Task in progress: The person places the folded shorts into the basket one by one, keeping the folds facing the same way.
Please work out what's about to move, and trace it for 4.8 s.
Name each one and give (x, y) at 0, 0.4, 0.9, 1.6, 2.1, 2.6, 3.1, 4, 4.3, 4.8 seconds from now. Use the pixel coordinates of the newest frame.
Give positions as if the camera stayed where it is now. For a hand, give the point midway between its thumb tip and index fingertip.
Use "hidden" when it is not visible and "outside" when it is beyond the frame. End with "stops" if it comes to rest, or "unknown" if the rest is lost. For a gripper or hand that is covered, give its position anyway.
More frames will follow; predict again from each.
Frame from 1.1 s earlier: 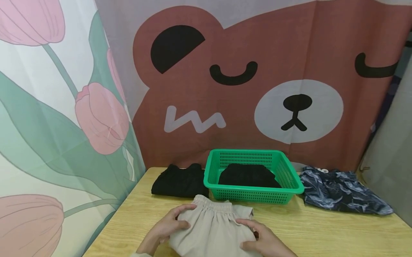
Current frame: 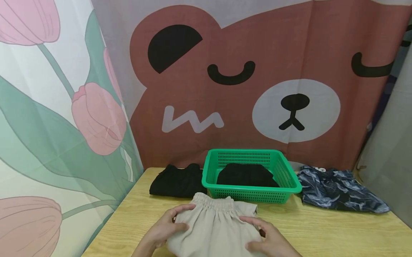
beige folded shorts: (215, 227) (216, 226) (220, 223) (224, 218) (229, 213) (233, 207) (237, 202) (242, 194) (242, 192) (244, 187)
left hand: (195, 218) (195, 216) (195, 212) (197, 205) (202, 201) (204, 194) (207, 189) (212, 181) (212, 180) (215, 175)
right hand: (244, 231) (246, 229) (248, 224) (254, 215) (261, 210) (266, 204) (269, 200) (274, 191) (274, 188) (276, 183)

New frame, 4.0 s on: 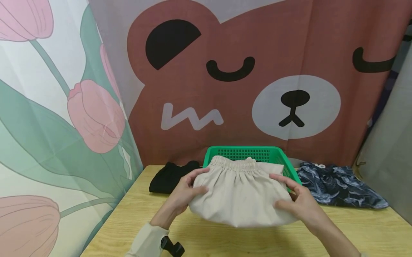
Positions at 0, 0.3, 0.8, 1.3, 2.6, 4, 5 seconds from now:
beige folded shorts: (241, 192) (242, 190) (244, 185) (246, 182) (248, 170) (249, 159) (247, 160)
left hand: (212, 179) (212, 178) (214, 173) (217, 171) (220, 159) (222, 149) (221, 152)
right hand: (274, 189) (274, 186) (275, 181) (278, 178) (278, 163) (277, 152) (274, 153)

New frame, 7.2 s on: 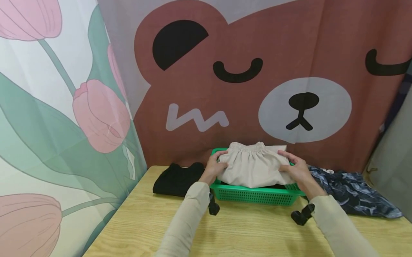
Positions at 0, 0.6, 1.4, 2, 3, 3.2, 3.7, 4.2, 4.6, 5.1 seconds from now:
beige folded shorts: (254, 166) (254, 167) (252, 171) (252, 173) (252, 174) stops
left hand: (230, 158) (231, 160) (231, 166) (232, 169) (231, 169) (231, 169) (230, 168) (227, 168) (225, 165) (223, 163)
right hand: (281, 160) (280, 163) (278, 168) (276, 171) (276, 170) (277, 171) (277, 170) (276, 168) (274, 167) (271, 163)

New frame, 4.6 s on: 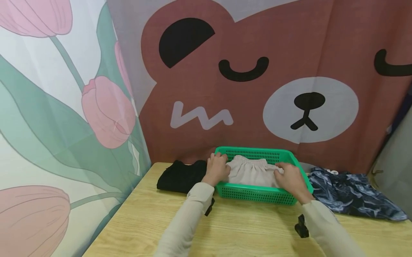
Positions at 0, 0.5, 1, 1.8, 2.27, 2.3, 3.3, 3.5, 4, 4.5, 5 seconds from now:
left hand: (229, 163) (227, 161) (220, 158) (198, 157) (193, 161) (193, 162) (196, 180) (198, 182) (199, 187) (199, 190) (197, 190)
right hand: (278, 167) (274, 162) (267, 157) (253, 156) (241, 157) (240, 157) (216, 170) (215, 173) (213, 176) (213, 178) unknown

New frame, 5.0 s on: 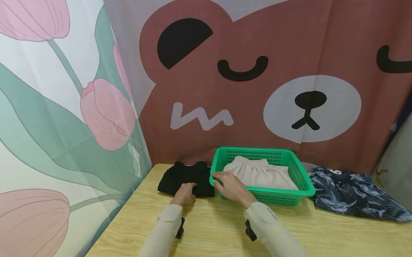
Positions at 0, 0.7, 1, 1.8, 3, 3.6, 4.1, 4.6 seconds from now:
black folded shorts: (186, 178) (185, 178) (185, 178) (186, 183) (186, 197) (186, 206) (186, 213) (187, 220)
left hand: (197, 191) (196, 189) (196, 190) (195, 197) (195, 213) (196, 225) (196, 233) (200, 245)

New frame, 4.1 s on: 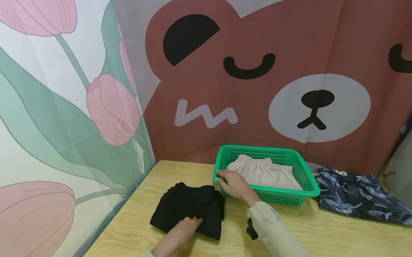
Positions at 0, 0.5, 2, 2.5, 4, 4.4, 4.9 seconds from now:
left hand: (199, 230) (202, 242) (201, 213) (195, 198) (168, 196) (166, 199) (167, 203)

